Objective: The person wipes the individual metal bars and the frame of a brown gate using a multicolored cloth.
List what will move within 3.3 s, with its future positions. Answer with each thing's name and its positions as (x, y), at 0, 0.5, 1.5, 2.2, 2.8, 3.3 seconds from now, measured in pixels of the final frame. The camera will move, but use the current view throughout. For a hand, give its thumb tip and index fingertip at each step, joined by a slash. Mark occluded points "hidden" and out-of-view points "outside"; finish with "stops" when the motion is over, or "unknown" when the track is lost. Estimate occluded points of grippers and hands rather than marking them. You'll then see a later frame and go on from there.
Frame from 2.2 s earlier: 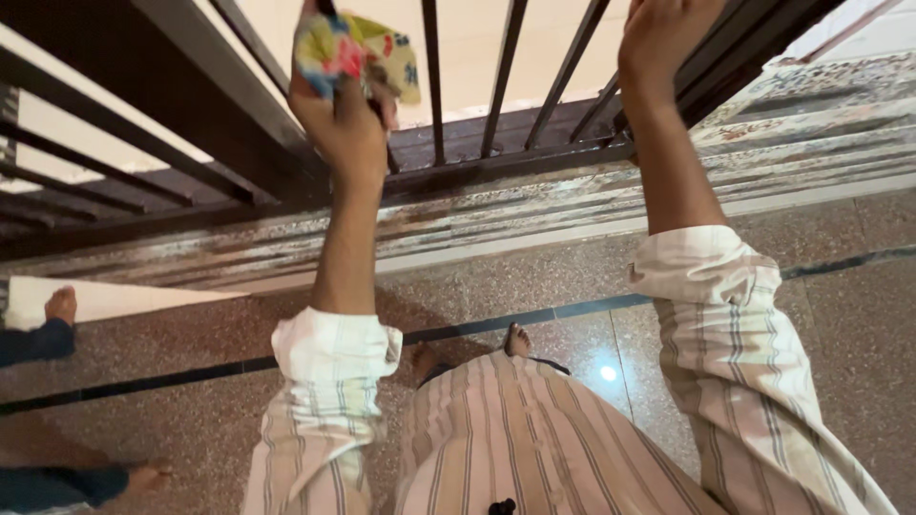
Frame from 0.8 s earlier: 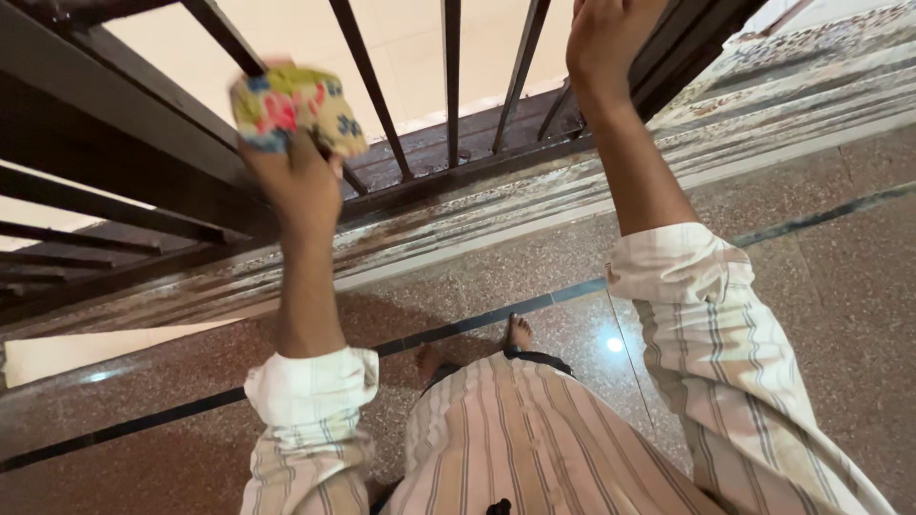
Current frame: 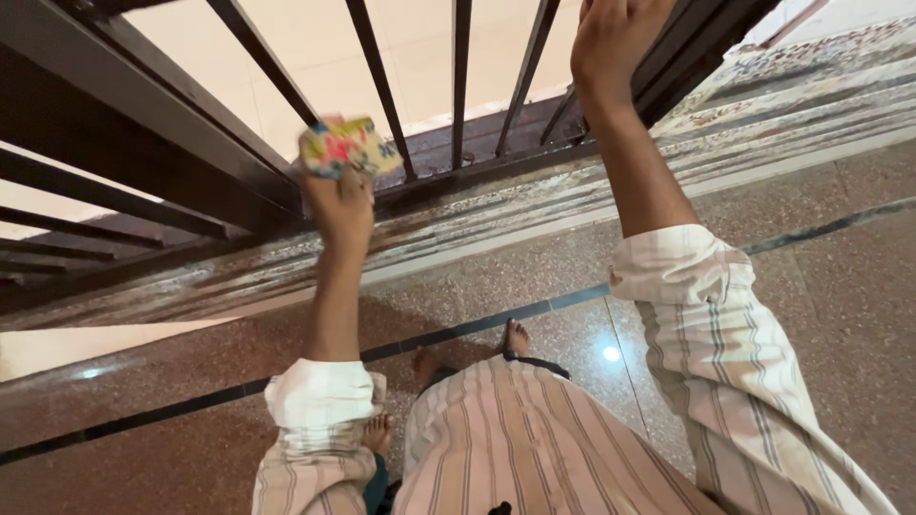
multicolored floral cloth: (348, 147) (301, 74) (285, 45) (368, 190) (401, 80) (417, 159)
left hand: (346, 161)/(334, 127) (305, 106)/(261, 50) (295, 62)/(217, 29) (373, 212)/(339, 180) (407, 114)/(358, 76) (421, 167)/(388, 145)
right hand: outside/(613, 12) outside/(607, 16) outside/(609, 10) outside/(601, 32) outside/(606, 12) outside/(599, 9)

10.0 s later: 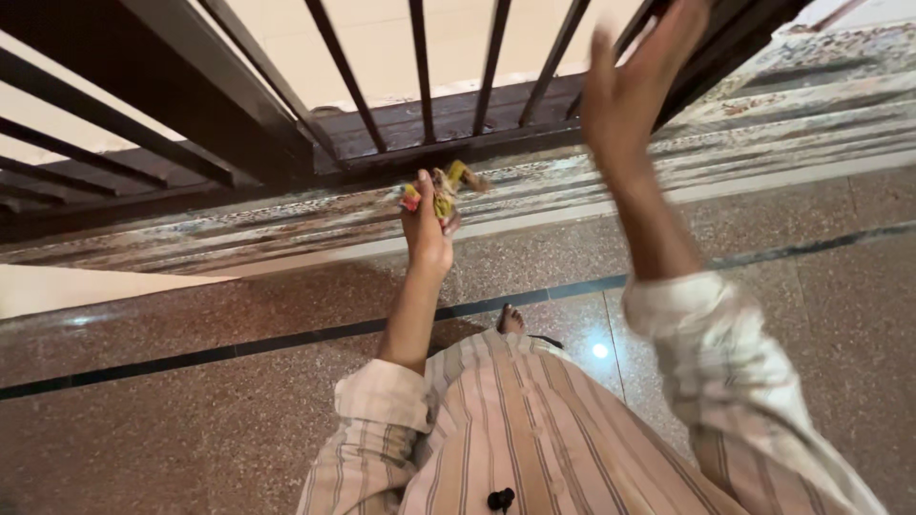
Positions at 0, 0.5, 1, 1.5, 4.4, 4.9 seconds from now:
multicolored floral cloth: (444, 192) (479, 206) (500, 202) (535, 187) (373, 165) (502, 137)
left hand: (424, 176)/(435, 188) (464, 197)/(467, 184) (496, 217)/(485, 197) (470, 216)/(466, 195) unknown
right hand: (613, 28)/outside (483, 220)/(492, 187) (503, 212)/(500, 203) (544, 175)/(539, 166) (386, 171)/(386, 164) (508, 147)/(507, 138)

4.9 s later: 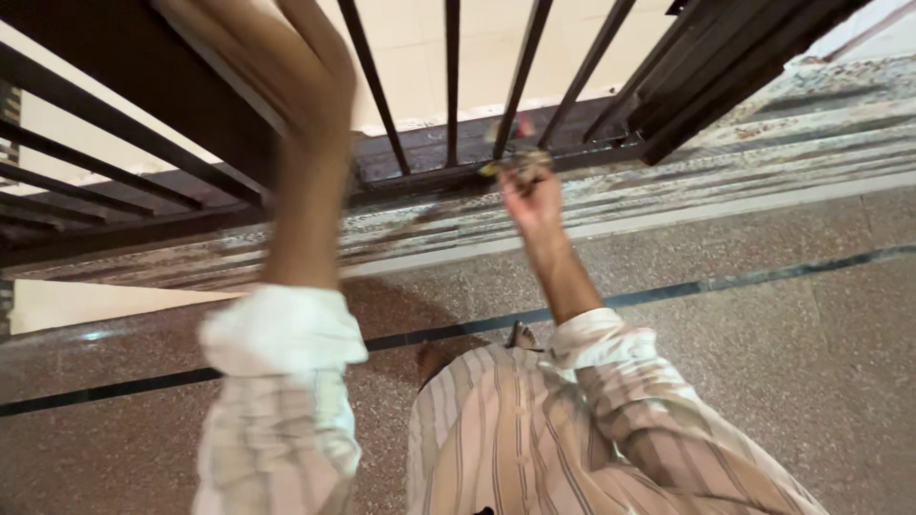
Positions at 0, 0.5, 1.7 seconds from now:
multicolored floral cloth: (520, 157) (559, 162) (599, 151)
left hand: (318, 22)/outside (396, 86)/(403, 103) (395, 73)/(407, 115)
right hand: (526, 167)/(525, 158) (565, 161)/(557, 151) (612, 153)/(603, 141)

